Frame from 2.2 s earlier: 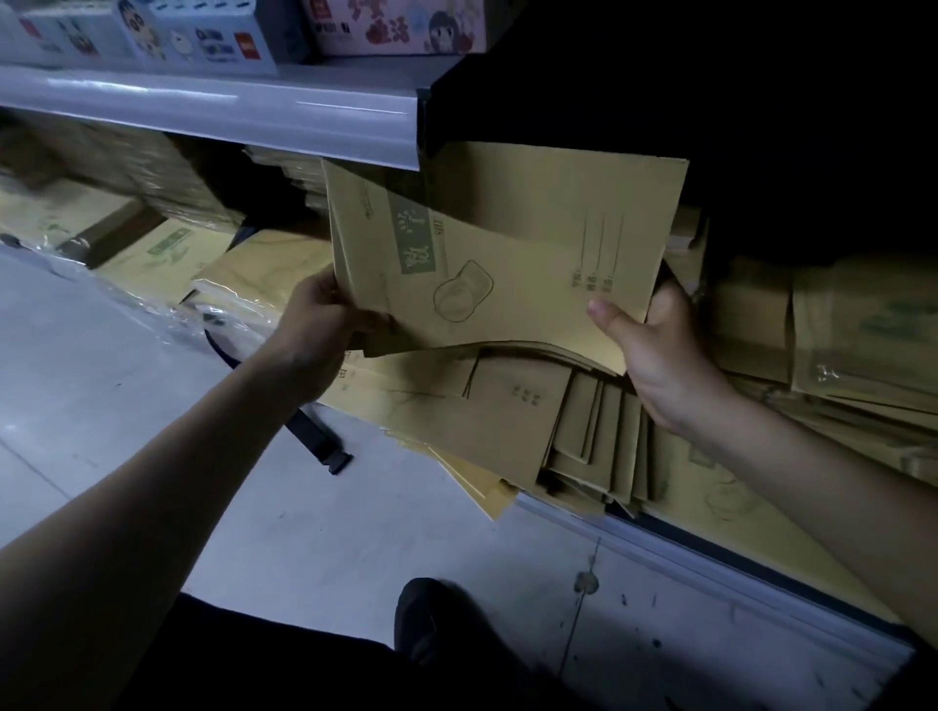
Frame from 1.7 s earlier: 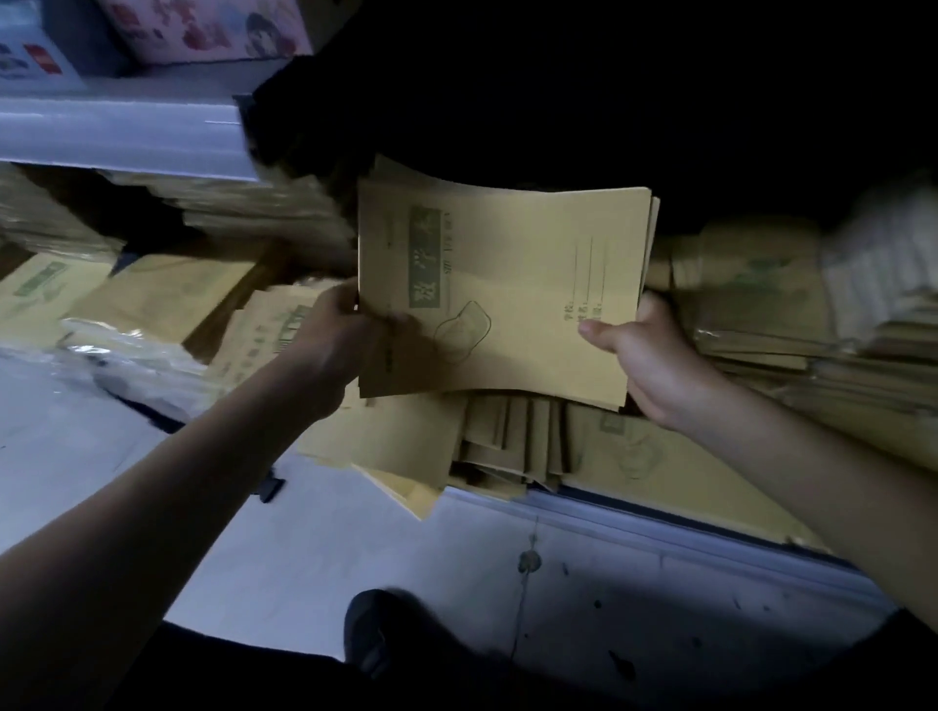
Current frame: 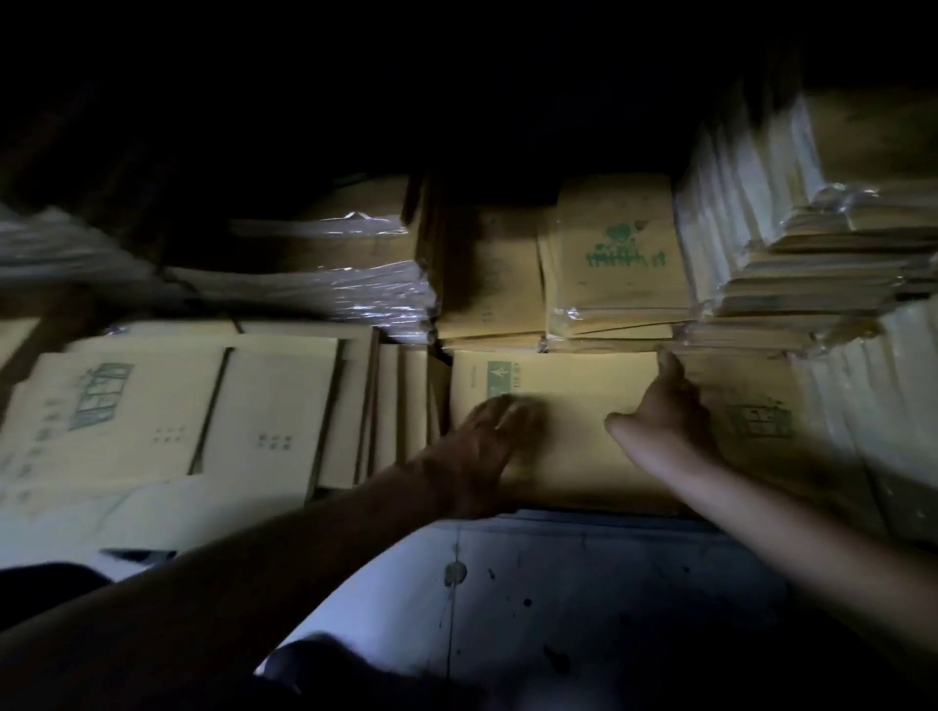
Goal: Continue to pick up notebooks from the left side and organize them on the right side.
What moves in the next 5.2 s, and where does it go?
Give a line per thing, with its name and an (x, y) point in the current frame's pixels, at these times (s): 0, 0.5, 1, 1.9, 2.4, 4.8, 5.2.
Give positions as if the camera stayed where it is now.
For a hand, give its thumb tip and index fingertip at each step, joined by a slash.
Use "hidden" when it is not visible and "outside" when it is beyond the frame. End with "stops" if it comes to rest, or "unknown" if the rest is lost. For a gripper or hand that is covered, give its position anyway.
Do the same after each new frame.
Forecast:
large math notebooks with cap drawing: (560, 425) (542, 412) stops
small notebooks with cabinet drawing: (117, 410) (117, 410) (162, 406) (200, 390) (504, 393) hidden hidden
large brown notebooks with green label: (256, 425) (256, 425) (256, 425) (256, 425) (256, 425) (153, 342) (308, 306)
right hand: (613, 419)/(662, 356) (244, 419)/(253, 383) (225, 416)/(261, 388) (250, 414)/(311, 359) (535, 418)/(524, 366) (269, 348)/(284, 341) (421, 334)/(420, 303)

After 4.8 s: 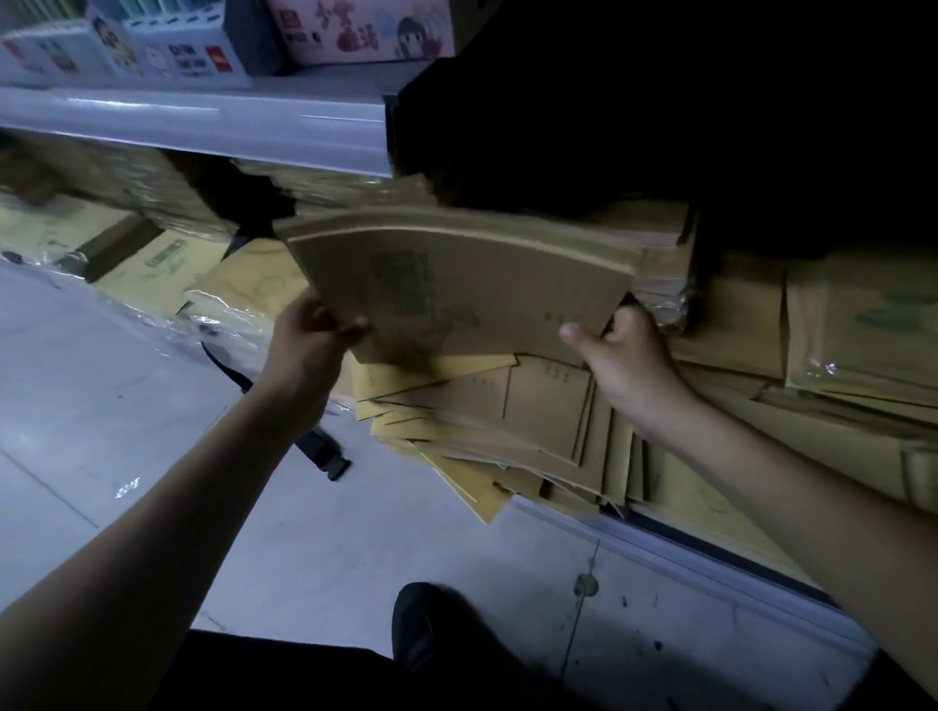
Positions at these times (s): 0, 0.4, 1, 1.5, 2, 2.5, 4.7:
large brown notebooks with green label: (462, 290) (610, 294) (787, 481) (760, 476) (772, 452) stops
small yellow notebooks: (418, 374) (418, 374) (418, 374) (418, 374) (418, 374) (440, 352) outside
left hand: (363, 327)/(364, 292) (493, 329)/(500, 300) (698, 502)/(709, 452) (679, 516)/(725, 454) (399, 346)/(385, 325) (392, 350)/(370, 338) outside
right hand: (561, 318)/(569, 316) (704, 343)/(701, 315) (909, 529)/(920, 500) (852, 520)/(873, 479) (554, 351)/(550, 332) (496, 373)/(501, 354) outside

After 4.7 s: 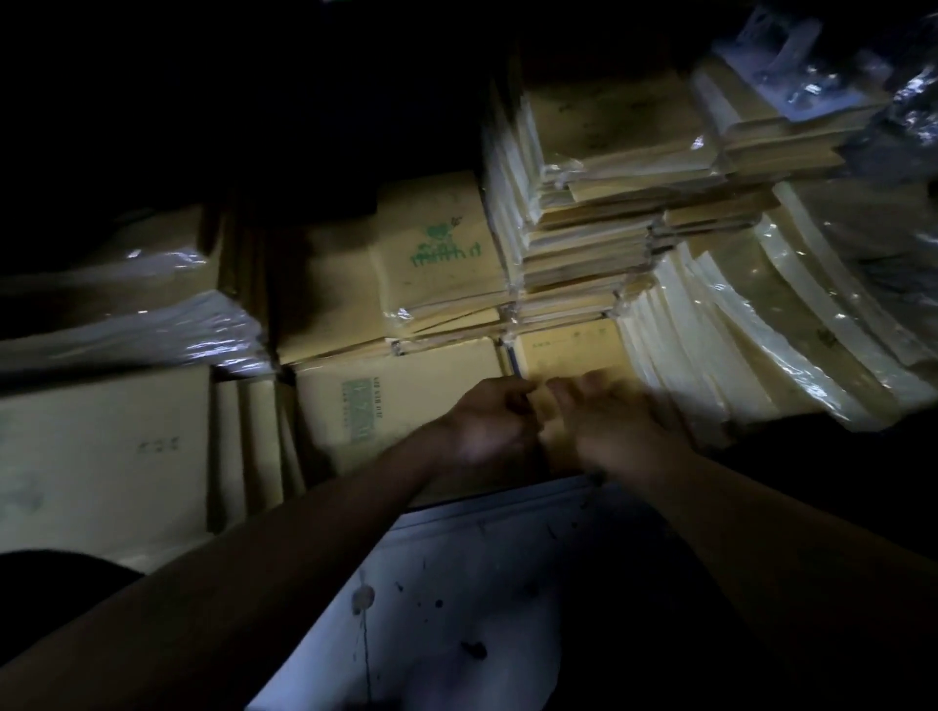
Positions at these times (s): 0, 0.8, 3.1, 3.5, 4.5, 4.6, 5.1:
large brown notebooks with green label: (88, 462) (55, 485) (416, 427) (406, 426) (284, 440) stops
small notebooks with cabinet drawing: hidden outside outside outside outside (1, 468) (40, 494)
left hand: (533, 427)/(545, 410) outside (382, 538)/(371, 430) (353, 500)/(339, 414) outside outside outside
right hand: (553, 444)/(549, 388) (195, 468)/(235, 431) (503, 419)/(511, 400) (484, 424)/(495, 420) (2, 485)/(57, 429) (9, 473)/(66, 434) (35, 504)/(79, 418)

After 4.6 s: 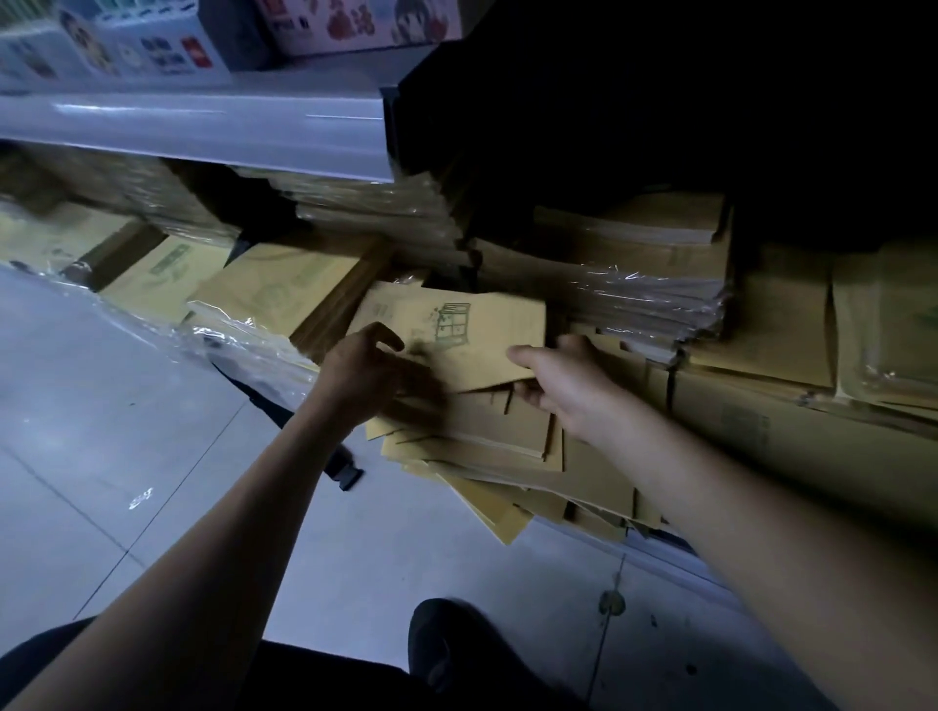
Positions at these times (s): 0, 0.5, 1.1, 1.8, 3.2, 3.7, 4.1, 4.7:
small notebooks with cabinet drawing: (451, 340) (471, 372) (488, 332) outside outside stops
large brown notebooks with green label: (484, 418) (484, 418) (484, 418) (484, 418) (484, 418) (460, 370) (458, 369) (735, 497)
left hand: (392, 375)/(403, 352) (414, 361)/(403, 361) (426, 333)/(436, 306) (864, 500)/(888, 445) (493, 344)/(491, 335) (364, 367)/(348, 367) (364, 351)/(366, 352) (609, 469)/(608, 432)
right hand: (507, 356)/(530, 342) (509, 386)/(538, 333) (549, 353)/(572, 319) outside (619, 385)/(619, 396) (541, 400)/(560, 371) (541, 382)/(566, 356) (865, 556)/(837, 529)

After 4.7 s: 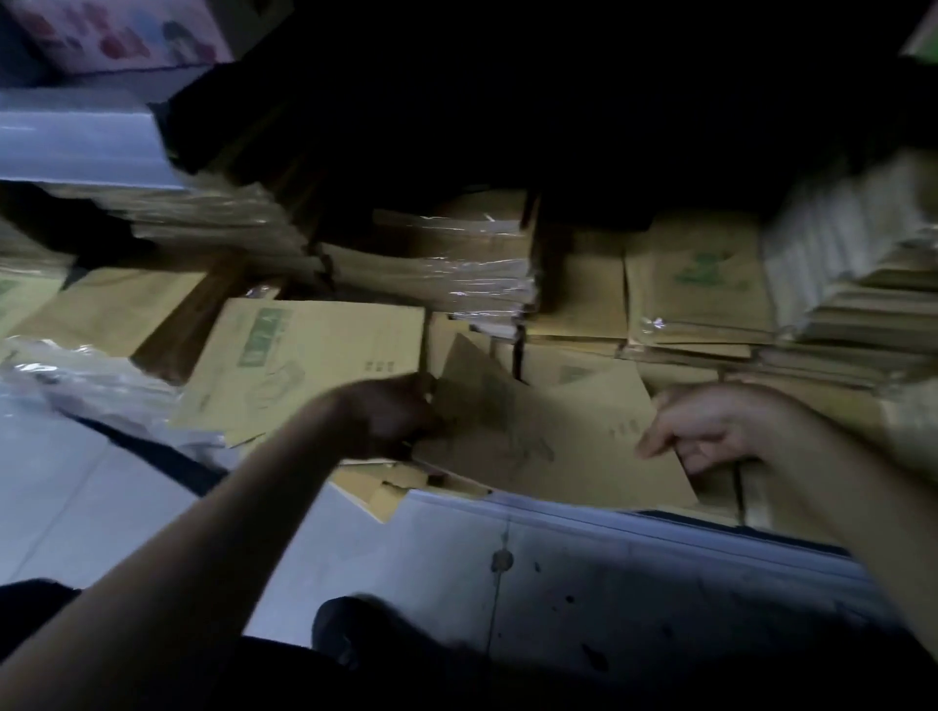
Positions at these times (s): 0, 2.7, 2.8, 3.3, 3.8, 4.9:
large math notebooks with cap drawing: (308, 364) (628, 432) (642, 424) (623, 423) stops
small yellow notebooks: hidden (299, 379) (299, 379) (299, 379) (299, 379) (330, 322)
left hand: (456, 431)/(459, 402) (532, 434)/(536, 415) (552, 432)/(565, 424) (535, 460)/(567, 412) (400, 329)/(385, 305) (263, 352)/(261, 316)
right hand: (643, 459)/(630, 445) (733, 473)/(711, 451) (740, 463)/(726, 439) (701, 455)/(710, 425) (511, 357)/(512, 352) (381, 342)/(394, 302)

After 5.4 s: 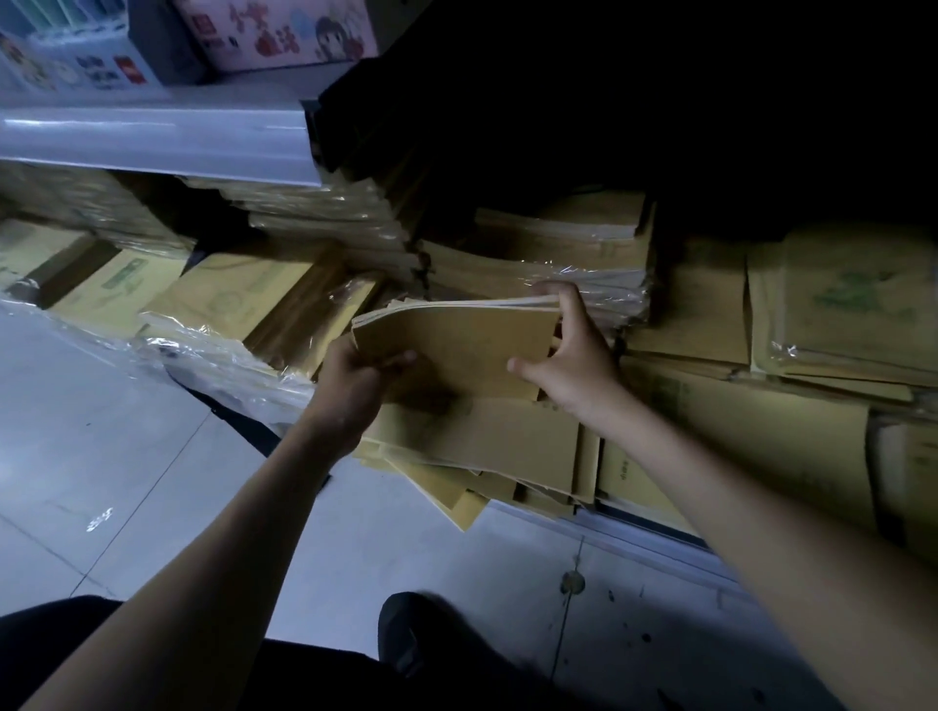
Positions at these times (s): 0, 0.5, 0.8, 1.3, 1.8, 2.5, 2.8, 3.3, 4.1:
small yellow notebooks: (457, 349) (695, 326) (871, 514) outside outside stops
large brown notebooks with green label: (476, 437) (476, 437) (476, 437) (476, 437) (476, 437) (469, 387) (480, 351) (481, 339) (787, 472)
left hand: (411, 354)/(414, 324) (666, 315)/(648, 242) (847, 535)/(846, 469) outside/(920, 516) (635, 358)/(643, 356) (372, 371)/(348, 361) (395, 357)/(364, 334) (393, 356)/(398, 321) (704, 454)/(681, 388)
right hand: (507, 357)/(537, 285) (745, 357)/(775, 309) outside/(920, 525) outside (753, 377)/(727, 374) (566, 384)/(575, 362) (591, 336)/(616, 301) (564, 368)/(568, 371) (874, 501)/(887, 473)

